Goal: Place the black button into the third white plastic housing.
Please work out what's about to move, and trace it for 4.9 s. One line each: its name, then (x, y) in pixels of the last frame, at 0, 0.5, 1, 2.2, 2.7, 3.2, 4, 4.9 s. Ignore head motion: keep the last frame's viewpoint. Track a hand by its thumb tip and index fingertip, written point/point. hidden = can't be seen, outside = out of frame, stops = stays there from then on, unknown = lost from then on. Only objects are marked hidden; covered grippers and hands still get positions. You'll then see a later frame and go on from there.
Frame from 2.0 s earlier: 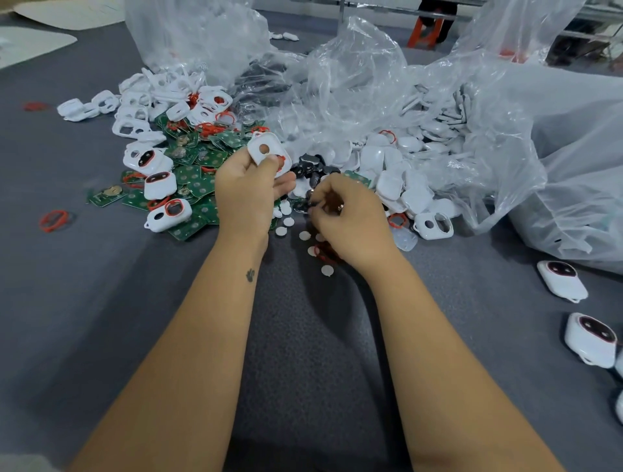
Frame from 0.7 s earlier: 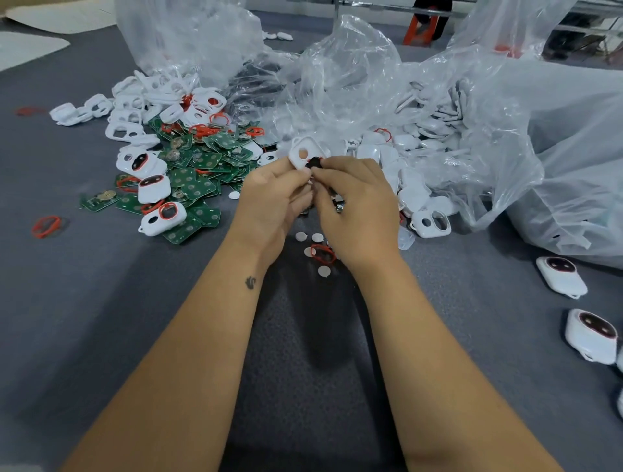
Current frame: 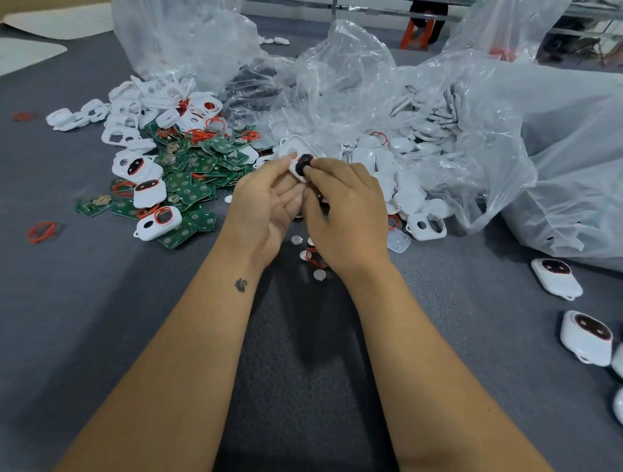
white plastic housing with red ring: (295, 157) (321, 157) (284, 158) (291, 171) (308, 180) (311, 183) (316, 187) (319, 186)
black oval button: (304, 164) (317, 166) (295, 170) (297, 179) (312, 190) (315, 193) (319, 195) (322, 197)
small white round button: hidden hidden hidden (330, 185) (342, 168) (330, 172) (333, 171) (322, 183)
left hand: (287, 162)/(305, 158) (301, 171)/(302, 164) (290, 168)/(303, 175) (295, 181)/(303, 175) (310, 189)/(322, 181) (310, 193)/(328, 187) (315, 195)/(330, 189) (322, 197)/(338, 188)
right hand: (312, 190)/(309, 172) (331, 169)/(324, 168) (319, 198)/(298, 170) (331, 186)/(327, 177) (344, 172)/(339, 165) (324, 182)/(334, 179) (336, 177)/(332, 168) (328, 181)/(324, 177)

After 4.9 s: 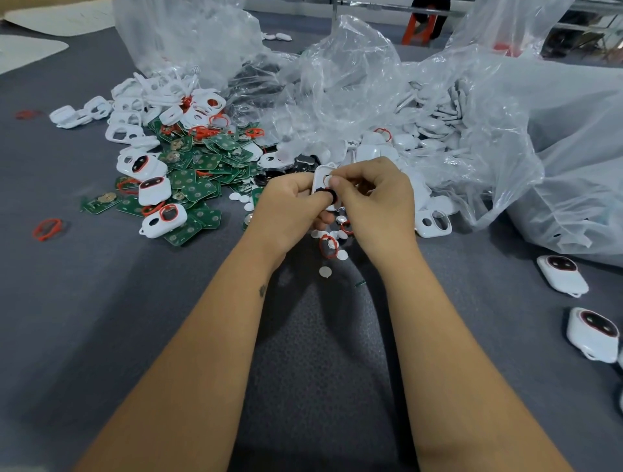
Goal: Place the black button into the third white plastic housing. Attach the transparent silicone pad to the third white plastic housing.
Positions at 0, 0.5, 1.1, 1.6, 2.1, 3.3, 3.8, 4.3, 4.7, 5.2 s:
white plastic housing with red ring: (324, 183) (326, 184) (328, 180) (326, 181) (314, 175) (241, 156) (237, 157) (282, 166) (300, 177) (309, 179)
black oval button: (328, 195) (328, 195) hidden hidden (316, 184) (246, 162) (243, 162) (286, 173) (302, 184) (310, 186)
transparent silicone pad: hidden hidden hidden hidden hidden hidden (284, 154) (328, 164) (333, 168) (339, 167)
left hand: (327, 195)/(343, 185) (326, 197)/(346, 185) (330, 194)/(347, 176) (330, 196)/(347, 178) (304, 169)/(324, 169) (220, 150)/(241, 144) (217, 152)/(237, 145) (270, 156)/(288, 156) (293, 167)/(307, 170) (308, 167)/(318, 171)
right hand: (333, 179)/(330, 174) (334, 180)/(331, 176) (334, 179)/(331, 167) (333, 182)/(337, 165) (363, 159)/(348, 156) (381, 187)/(387, 160) (310, 172)/(284, 137) (329, 164)/(328, 152) (344, 171)/(344, 168) (345, 176)/(352, 157)

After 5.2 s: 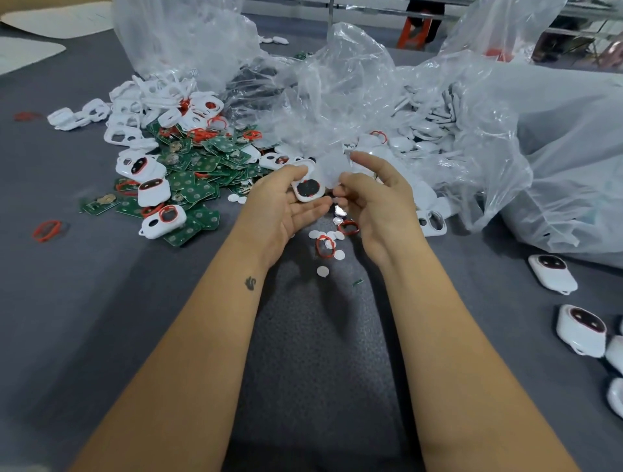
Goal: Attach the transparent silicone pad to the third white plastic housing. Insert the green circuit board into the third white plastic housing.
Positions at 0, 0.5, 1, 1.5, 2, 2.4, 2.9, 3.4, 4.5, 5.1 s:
white plastic housing with red ring: (307, 181) (297, 176) (284, 167) (301, 176) (317, 181) (320, 184) (312, 180) (311, 180) (321, 187) (242, 150)
black oval button: (308, 188) (300, 180) (292, 173) (304, 182) (320, 190) (325, 191) (317, 186) (315, 187) (328, 190) (249, 150)
transparent silicone pad: (336, 169) (345, 162) (328, 176) (338, 170) (321, 179) (322, 185) (313, 181) (312, 182) (323, 188) (245, 150)
left hand: (306, 169)/(316, 173) (313, 181)/(314, 174) (308, 176)/(304, 167) (299, 169)/(310, 170) (295, 165)/(330, 170) (301, 167)/(336, 174) (311, 178)/(326, 177) (305, 175)/(326, 175) (315, 187)/(322, 195) (239, 157)/(241, 159)
right hand: (342, 178)/(349, 159) (336, 181)/(341, 181) (320, 187)/(323, 190) (348, 170)/(346, 171) (336, 170)/(334, 166) (332, 173)/(332, 172) (358, 159)/(342, 166) (323, 181)/(315, 187) (338, 185)/(331, 186) (281, 226)/(259, 195)

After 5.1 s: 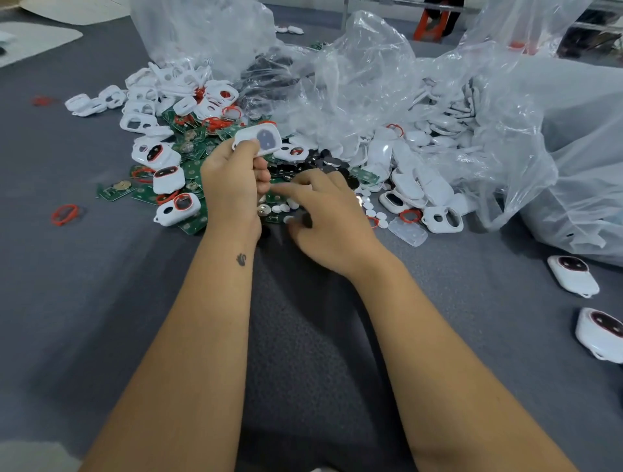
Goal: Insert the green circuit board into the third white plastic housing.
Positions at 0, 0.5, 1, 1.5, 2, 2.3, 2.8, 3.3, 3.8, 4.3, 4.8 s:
white plastic housing with red ring: (258, 139) (248, 141) (287, 147) (289, 148) (293, 150) (295, 152) (317, 169) (317, 168) (324, 170) stops
black oval button: (266, 139) (254, 141) (295, 147) (296, 146) (302, 150) (302, 151) hidden hidden hidden hidden hidden
transparent silicone pad: (261, 139) (250, 141) (290, 147) (292, 147) (297, 150) (298, 152) (318, 169) hidden hidden hidden hidden
green circuit board: (273, 213) (298, 208) (320, 203) (323, 205) (326, 206) (347, 173) (345, 171) (336, 169) (335, 169) stops
left hand: (255, 146)/(258, 148) (243, 150)/(246, 151) (281, 152)/(288, 152) (283, 154)/(292, 146) (288, 155)/(299, 144) (287, 157)/(299, 143) (317, 170)/(329, 159) (305, 163)/(315, 158) (306, 150)/(334, 173) (307, 151)/(331, 169) (327, 166)/(337, 158)
right hand: (295, 218)/(274, 186) (316, 209)/(314, 203) (319, 207)/(325, 194) (316, 209)/(315, 189) (315, 209)/(319, 195) (339, 178)/(341, 162) (341, 174)/(343, 154) (343, 185)/(338, 157) (342, 185)/(334, 146) (341, 186)/(331, 143) (362, 159)/(354, 146)

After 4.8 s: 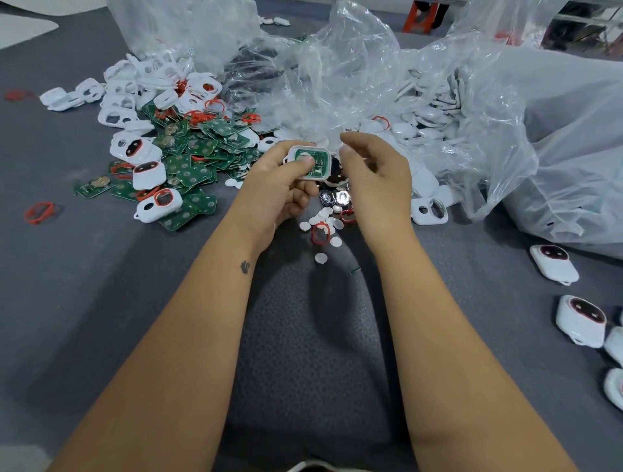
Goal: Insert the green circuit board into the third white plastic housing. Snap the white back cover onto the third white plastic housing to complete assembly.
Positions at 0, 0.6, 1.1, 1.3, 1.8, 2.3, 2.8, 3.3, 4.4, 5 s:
white back cover: hidden hidden hidden hidden (377, 175) (339, 141) (328, 163) (331, 149) (315, 167) (316, 163)
left hand: (310, 159)/(320, 150) (315, 162)/(324, 171) (314, 156)/(320, 160) (305, 156)/(312, 164) (300, 160)/(299, 160) (303, 158)/(310, 164) (308, 157)/(317, 164) (308, 159)/(313, 166) (289, 144)/(318, 171) (311, 151)/(327, 158)
right hand: (345, 152)/(337, 138) (332, 162)/(324, 179) (416, 147)/(396, 145) (420, 166)/(430, 148) (374, 178)/(373, 173) (351, 153)/(347, 138) (344, 162)/(338, 145) (334, 166)/(336, 141) (327, 182)/(316, 155) (331, 151)/(319, 180)

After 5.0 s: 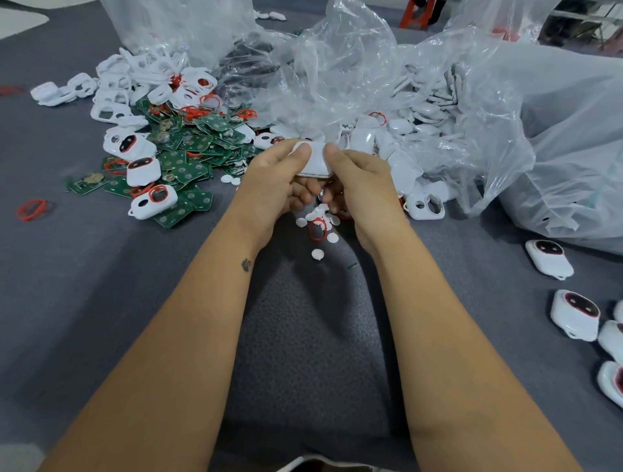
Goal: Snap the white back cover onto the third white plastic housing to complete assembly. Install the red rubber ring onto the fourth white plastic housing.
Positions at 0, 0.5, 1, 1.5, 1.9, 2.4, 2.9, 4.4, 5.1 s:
white plastic housing with red ring: (312, 164) (321, 147) (324, 148) (317, 159) (407, 184) (503, 239) (605, 297) (565, 276) hidden
black oval button: hidden hidden hidden (321, 164) (400, 190) (482, 233) (569, 280) hidden hidden
white back cover: (312, 159) (320, 144) (323, 145) hidden hidden hidden hidden hidden hidden
white plastic housing with red ring: (153, 201) (153, 201) (153, 201) (153, 201) (153, 201) (153, 201) (153, 201) (228, 148) (224, 166)
left hand: (308, 146)/(324, 154) (314, 146)/(326, 135) (312, 150)/(316, 143) (299, 156)/(306, 150) (382, 175)/(397, 164) (492, 243)/(491, 247) (479, 209)/(508, 214) (190, 122)/(212, 97) (80, 117)/(95, 102)
right hand: (327, 147)/(316, 176) (327, 153)/(317, 150) (325, 162)/(328, 138) (362, 172)/(354, 132) (413, 181)/(401, 161) (536, 233)/(511, 215) (487, 248)/(480, 260) (286, 180)/(277, 184) (283, 189)/(274, 196)

